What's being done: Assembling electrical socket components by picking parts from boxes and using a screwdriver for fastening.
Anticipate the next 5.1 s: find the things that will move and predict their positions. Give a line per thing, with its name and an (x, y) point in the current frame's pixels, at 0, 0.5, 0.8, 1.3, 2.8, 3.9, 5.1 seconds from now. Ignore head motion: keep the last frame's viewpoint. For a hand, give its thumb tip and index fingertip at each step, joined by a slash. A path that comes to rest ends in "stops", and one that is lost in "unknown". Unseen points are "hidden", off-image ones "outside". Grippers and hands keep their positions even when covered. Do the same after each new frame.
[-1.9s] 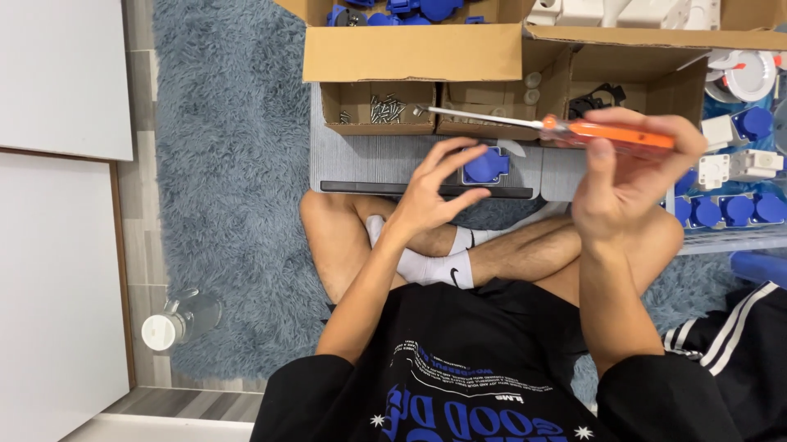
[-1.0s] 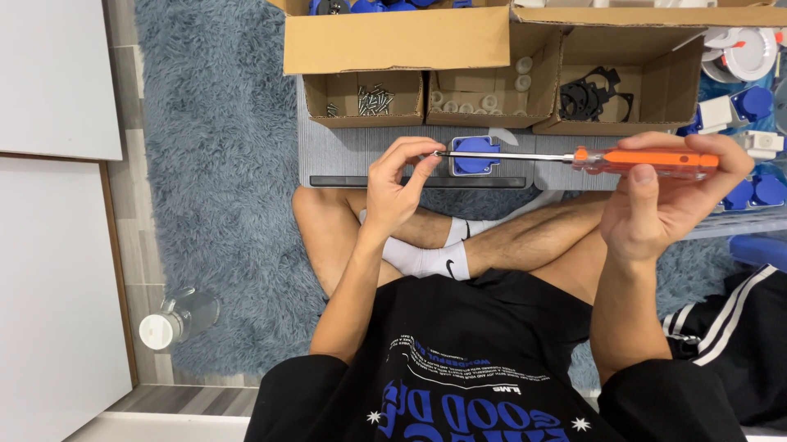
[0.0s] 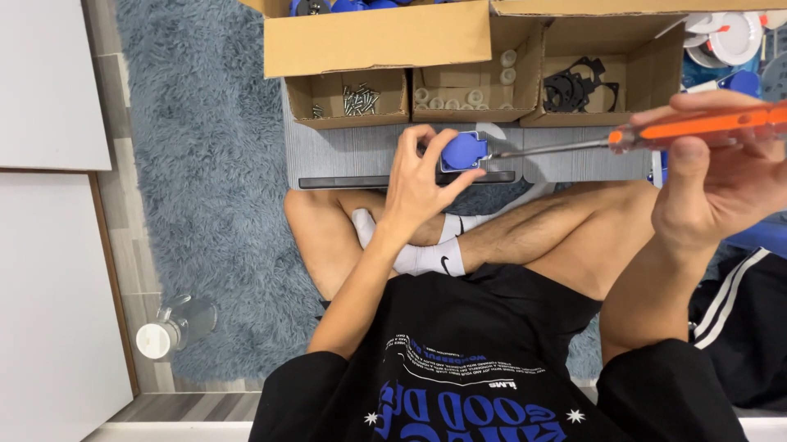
orange-handled screwdriver: (627, 139) (623, 126) (593, 118) (547, 122) (544, 127) (545, 131) (538, 126)
small metal screw: (488, 156) (505, 142) (501, 147) (491, 150) stops
left hand: (481, 171)/(454, 134) (478, 172)/(471, 128) (467, 169)/(478, 133) stops
right hand: (694, 133)/(740, 106) (676, 121)/(779, 75) (631, 113)/(714, 62) (560, 125)/(602, 68) (501, 137)/(558, 69) (561, 136)/(553, 83) (533, 133)/(555, 85)

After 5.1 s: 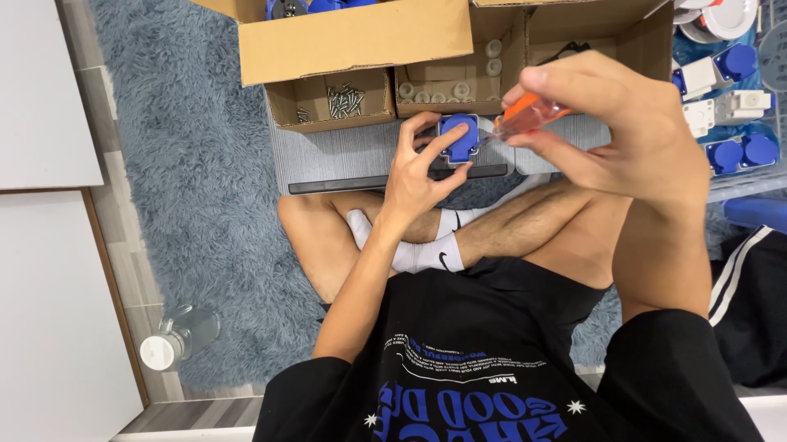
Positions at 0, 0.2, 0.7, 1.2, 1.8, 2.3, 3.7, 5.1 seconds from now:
orange-handled screwdriver: (516, 120) (516, 120) (514, 124) (511, 119) (519, 119) (532, 131) (489, 133) (533, 171)
small metal screw: hidden hidden hidden hidden hidden hidden (356, 101) (400, 169)
left hand: (467, 161)/(463, 129) (467, 162)/(463, 129) (466, 162)/(463, 129) (467, 162)/(464, 129) (466, 163)/(463, 131) (466, 164)/(462, 130) (460, 170)/(443, 126) (397, 173)/(396, 167)
right hand: (514, 128)/(529, 78) (486, 128)/(517, 74) (525, 133)/(513, 74) (484, 130)/(513, 82) (489, 133)/(523, 76) (532, 139)/(555, 84) (540, 154)/(573, 147) (598, 179)/(616, 166)

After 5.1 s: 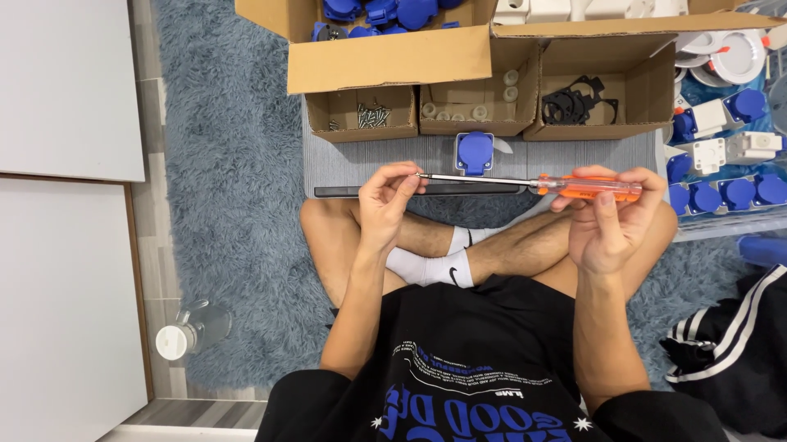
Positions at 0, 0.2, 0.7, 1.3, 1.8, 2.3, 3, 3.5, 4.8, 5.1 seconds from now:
orange-handled screwdriver: (544, 184) (547, 185) (562, 184) (645, 156) (602, 117) (552, 126) (556, 132) (556, 134) (550, 133) (546, 135)
small metal screw: (419, 174) (422, 176) (437, 182) (525, 186) (512, 152) (500, 159) (499, 160) (496, 164) stops
left hand: (417, 179)/(416, 173) (417, 181)/(417, 174) (433, 187)/(435, 183) (501, 176)/(469, 143) (472, 179)/(482, 145) (467, 178)/(483, 147) stops
right hand: (604, 193)/(622, 182) (608, 194)/(625, 183) (624, 187)/(642, 175) (697, 140)/outside (629, 104)/(707, 56) (560, 137)/(604, 71) (567, 143)/(599, 70) (531, 121)/(593, 74) (571, 141)/(585, 72) (532, 145)/(579, 85)

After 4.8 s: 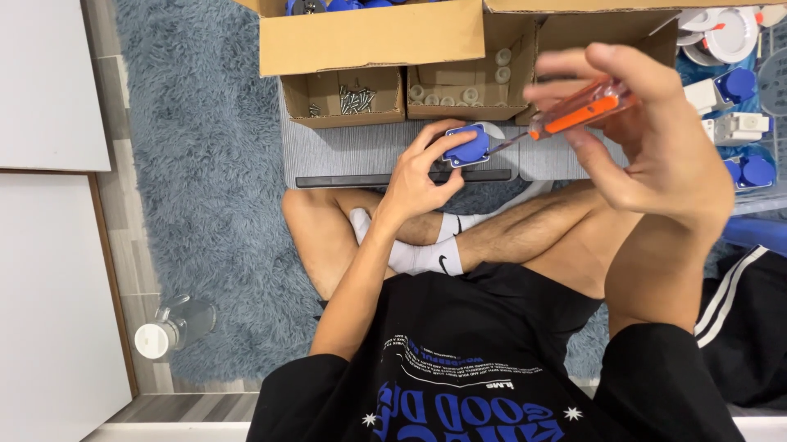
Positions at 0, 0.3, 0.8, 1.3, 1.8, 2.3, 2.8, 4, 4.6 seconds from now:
orange-handled screwdriver: (551, 124) (545, 125) (548, 133) (554, 126) (546, 129) (544, 125) (550, 124) (535, 144) (524, 123)
small metal screw: (486, 156) (486, 157) (486, 157) (487, 158) (489, 157) (490, 156) (488, 157) (479, 180) (461, 184)
right hand: (572, 132)/(594, 56) (529, 134)/(584, 70) (568, 140)/(577, 80) (515, 125)/(593, 78) (548, 145)/(574, 77) (515, 139)/(576, 71) (521, 139)/(577, 72) (550, 147)/(559, 83) (528, 104)/(566, 53)

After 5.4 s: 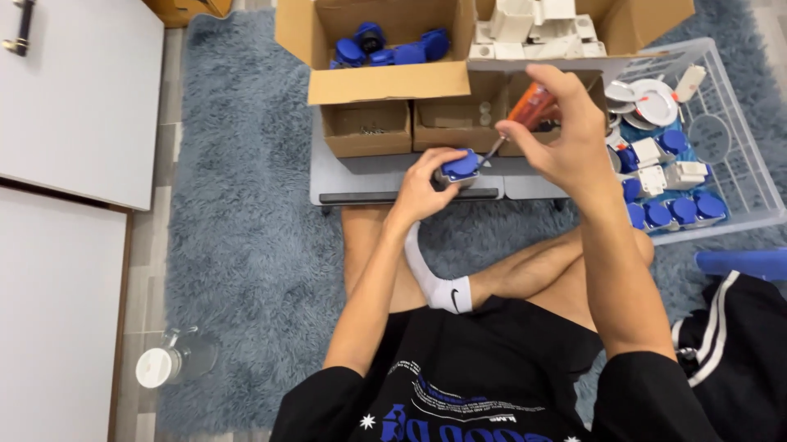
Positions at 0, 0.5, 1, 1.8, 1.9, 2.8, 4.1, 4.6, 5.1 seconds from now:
orange-handled screwdriver: (516, 120) (513, 127) (508, 126) (513, 128) (516, 127) (530, 131) (584, 272) (465, 232) (409, 216)
socket with blue cap: (459, 167) (460, 166) (457, 166) (457, 164) (456, 161) (456, 166) (458, 247) stops
gray lap table: (489, 169) (489, 169) (489, 169) (489, 169) (489, 169) (489, 169) (487, 236) stops
left hand: (456, 185)/(465, 155) (455, 184)/(463, 156) (456, 185)/(464, 156) (457, 184)/(465, 154) (458, 183)/(465, 152) (460, 186)/(462, 147) (429, 277)/(427, 268) (420, 261)/(407, 260) (422, 258)/(410, 260)
right hand: (502, 121)/(531, 71) (533, 122)/(536, 70) (504, 119)/(533, 70) (500, 116)/(535, 74) (492, 129)/(534, 77) (517, 117)/(548, 117) (621, 259)/(682, 218) (498, 251)/(523, 233) (414, 225)/(426, 211)

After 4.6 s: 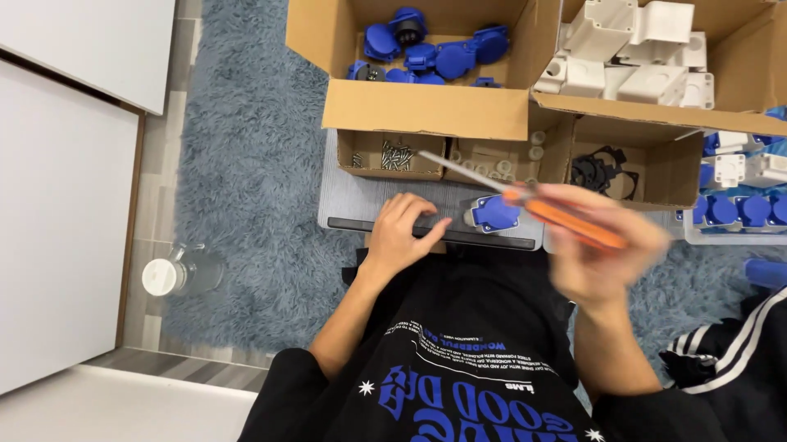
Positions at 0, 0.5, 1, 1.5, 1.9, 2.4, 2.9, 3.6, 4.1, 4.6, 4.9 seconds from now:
orange-handled screwdriver: (519, 196) (449, 167) (561, 198) (587, 229) (585, 228) (581, 233) (630, 236) (641, 204) (603, 184) (590, 185) (593, 179)
small metal screw: hidden hidden (422, 159) (444, 202) (443, 207) (443, 213) (482, 227) (543, 213) (535, 206) (534, 208) (529, 210)
left hand: (447, 220)/(433, 216) (450, 216)/(436, 216) (426, 215)/(420, 210) (447, 212)/(448, 190) (444, 213)/(446, 203) (442, 216)/(448, 209) (490, 235)/(485, 209) (489, 230)/(497, 209) (491, 232)/(498, 209) (492, 232)/(498, 207) (494, 231)/(503, 204)
right hand: (556, 226)/(596, 210) (452, 178)/(471, 164) (614, 222)/(654, 211) (651, 241)/(678, 228) (649, 241)/(674, 226) (643, 246)/(670, 228) (680, 245)/(754, 221) (678, 203)/(772, 174) (624, 181)/(686, 142) (571, 190)/(623, 141) (559, 167)/(621, 121)

